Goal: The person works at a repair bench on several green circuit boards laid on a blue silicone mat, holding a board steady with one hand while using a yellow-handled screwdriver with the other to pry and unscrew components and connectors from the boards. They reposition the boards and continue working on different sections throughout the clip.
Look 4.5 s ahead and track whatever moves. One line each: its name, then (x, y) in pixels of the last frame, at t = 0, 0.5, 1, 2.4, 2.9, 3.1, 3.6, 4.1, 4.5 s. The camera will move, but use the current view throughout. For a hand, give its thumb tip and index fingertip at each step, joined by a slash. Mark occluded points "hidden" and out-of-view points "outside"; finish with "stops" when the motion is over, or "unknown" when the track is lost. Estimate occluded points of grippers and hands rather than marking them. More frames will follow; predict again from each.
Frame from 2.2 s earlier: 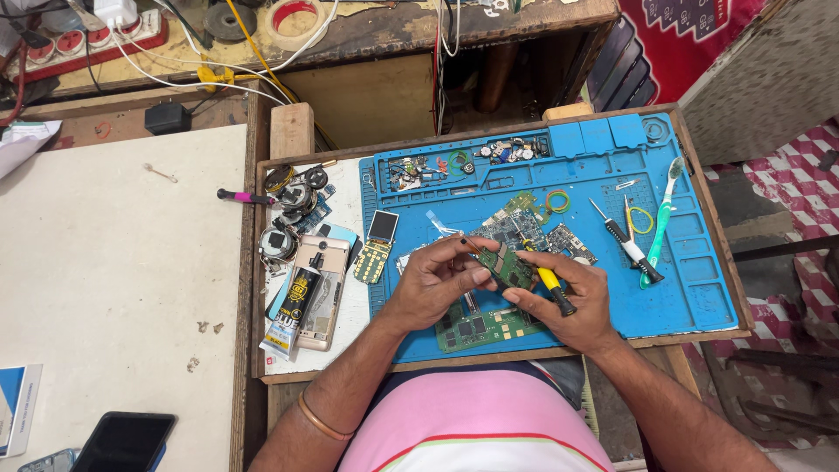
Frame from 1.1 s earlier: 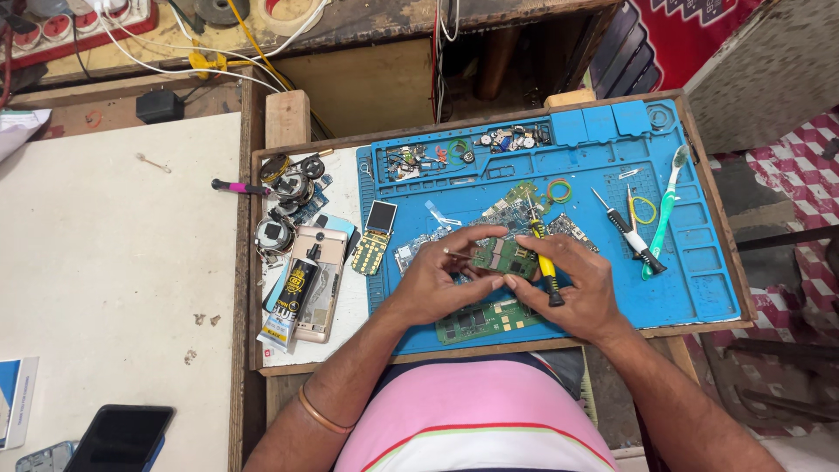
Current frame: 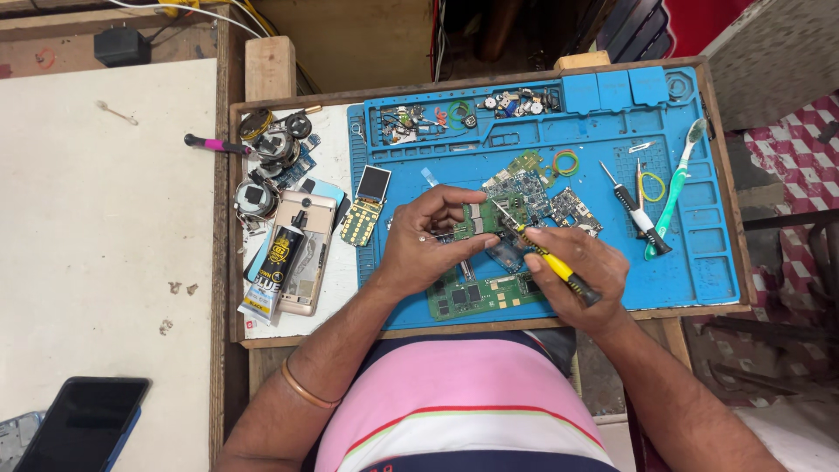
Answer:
small green circuit board: (482, 218) (479, 210) (475, 203) (472, 191) (475, 194) (476, 199) (481, 205) stops
yellow and black screwdriver: (556, 265) (552, 269) (553, 269) (560, 263) (564, 264) (572, 261) (567, 259) (558, 263) (552, 266)
left hand: (490, 242)/(484, 199) (486, 234)/(472, 195) (483, 228)/(466, 191) (472, 219)/(459, 176) (473, 221)/(462, 178) (477, 225)/(466, 183) (482, 232)/(477, 188) (478, 230)/(468, 188) (480, 232)/(469, 192)

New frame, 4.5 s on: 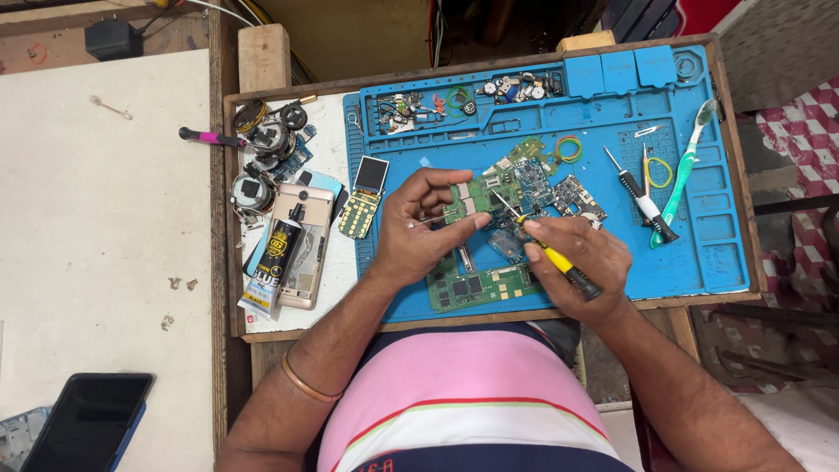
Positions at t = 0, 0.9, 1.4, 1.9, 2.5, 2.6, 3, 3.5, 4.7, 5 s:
yellow and black screwdriver: (554, 256) (568, 246) (558, 254) (560, 256) (571, 247) (571, 246) (569, 249) (572, 241) (595, 222) (592, 222)
right hand: (531, 243)/(534, 225) (541, 235)/(546, 217) (533, 242)/(535, 224) (535, 243)/(536, 226) (546, 235)/(550, 218) (545, 235)/(549, 217) (542, 236)/(545, 221) (545, 232)/(548, 214) (577, 218)/(566, 205) (572, 219)/(564, 203)

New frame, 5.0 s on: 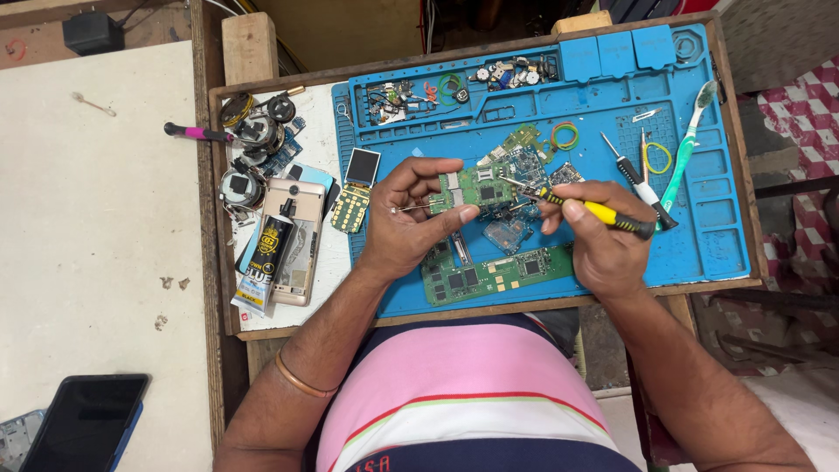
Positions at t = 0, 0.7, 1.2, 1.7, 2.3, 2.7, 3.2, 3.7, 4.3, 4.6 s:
yellow and black screwdriver: (590, 210) (545, 242) (553, 236) (579, 218) (577, 223) (578, 223) (586, 211) (591, 207) stops
right hand: (570, 207)/(561, 191) (522, 234)/(527, 211) (530, 228)/(532, 207) (557, 213)/(555, 191) (555, 220)/(550, 198) (558, 217)/(551, 197) (570, 205)/(558, 189) (577, 198)/(561, 189) (581, 192)/(563, 190) (582, 192)/(564, 192)

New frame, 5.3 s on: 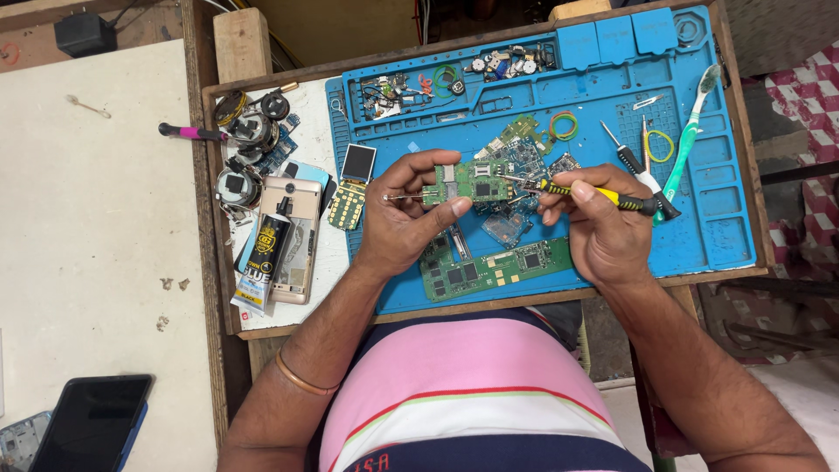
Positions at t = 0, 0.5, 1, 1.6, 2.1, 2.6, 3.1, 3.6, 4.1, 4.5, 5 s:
yellow and black screwdriver: (593, 195) (593, 188) (587, 198) (581, 210) (584, 197) (586, 194) (589, 195) (573, 217) (575, 217) (575, 217) (565, 224)
right hand: (581, 187)/(563, 181) (587, 179)/(570, 181) (575, 191)/(558, 181) (559, 207)/(548, 190) (571, 192)/(556, 179) (573, 189)/(557, 180) (577, 186)/(559, 184) (551, 211)/(541, 196) (552, 212)/(543, 195) (550, 211)/(541, 195) (542, 216)/(534, 199)

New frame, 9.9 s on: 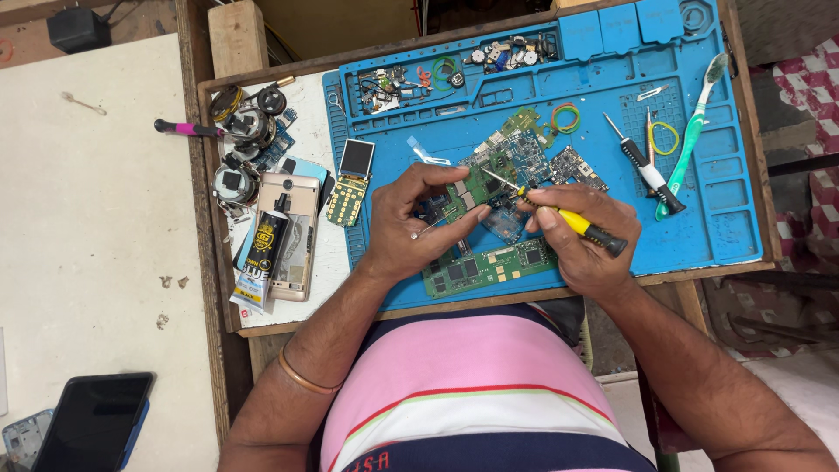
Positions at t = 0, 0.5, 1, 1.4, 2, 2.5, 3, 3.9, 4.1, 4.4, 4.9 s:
yellow and black screwdriver: (566, 218) (571, 213) (566, 218) (573, 216) (572, 217) (575, 213) (574, 220) (577, 215) (578, 215) (591, 204) (597, 203)
right hand: (545, 211)/(537, 194) (545, 206)/(537, 191) (543, 210)/(536, 192) (547, 208)/(539, 192) (546, 209)/(538, 194) (549, 204)/(541, 189) (549, 210)/(540, 195) (551, 204)/(542, 191) (554, 204)/(545, 190) (569, 193)/(558, 179) (587, 189)/(569, 192)

